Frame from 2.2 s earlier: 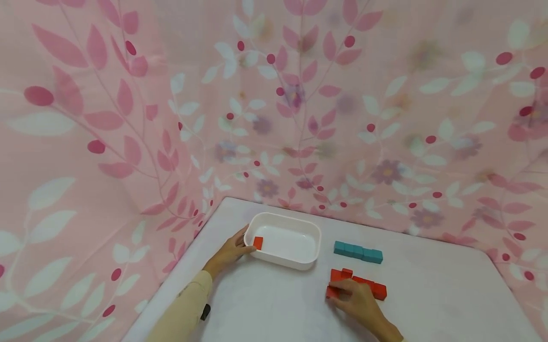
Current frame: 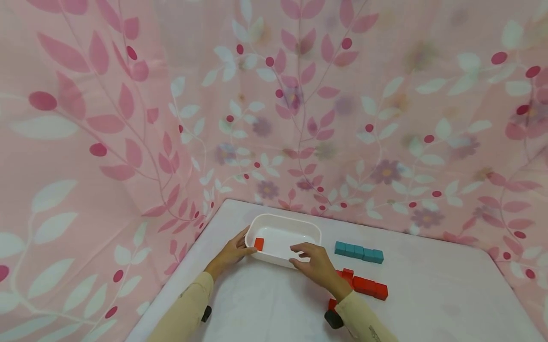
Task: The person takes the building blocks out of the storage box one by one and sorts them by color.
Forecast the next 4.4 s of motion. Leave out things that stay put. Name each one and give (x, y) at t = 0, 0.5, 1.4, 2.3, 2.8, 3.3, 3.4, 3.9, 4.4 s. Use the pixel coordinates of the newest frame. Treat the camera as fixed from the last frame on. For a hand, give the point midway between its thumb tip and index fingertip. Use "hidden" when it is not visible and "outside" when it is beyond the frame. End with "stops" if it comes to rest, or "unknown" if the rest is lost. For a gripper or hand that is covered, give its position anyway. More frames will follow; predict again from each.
long red rectangular block: (259, 244) (259, 244) (259, 244) (264, 243) (279, 241) (303, 244) (310, 246) (337, 277) (350, 295)
right hand: (288, 257) (266, 244) (258, 244) (260, 244) (276, 241) (301, 246) (308, 248) (334, 278) (349, 299)

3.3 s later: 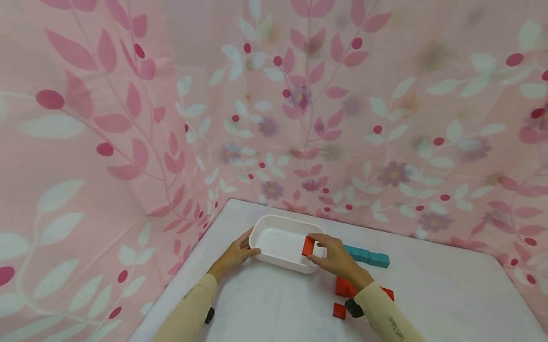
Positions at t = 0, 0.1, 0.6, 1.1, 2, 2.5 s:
long red rectangular block: (308, 247) (316, 249) (343, 281) (356, 300) (355, 313) (353, 313)
right hand: (306, 249) (314, 251) (340, 283) (355, 304) (350, 317) (347, 315)

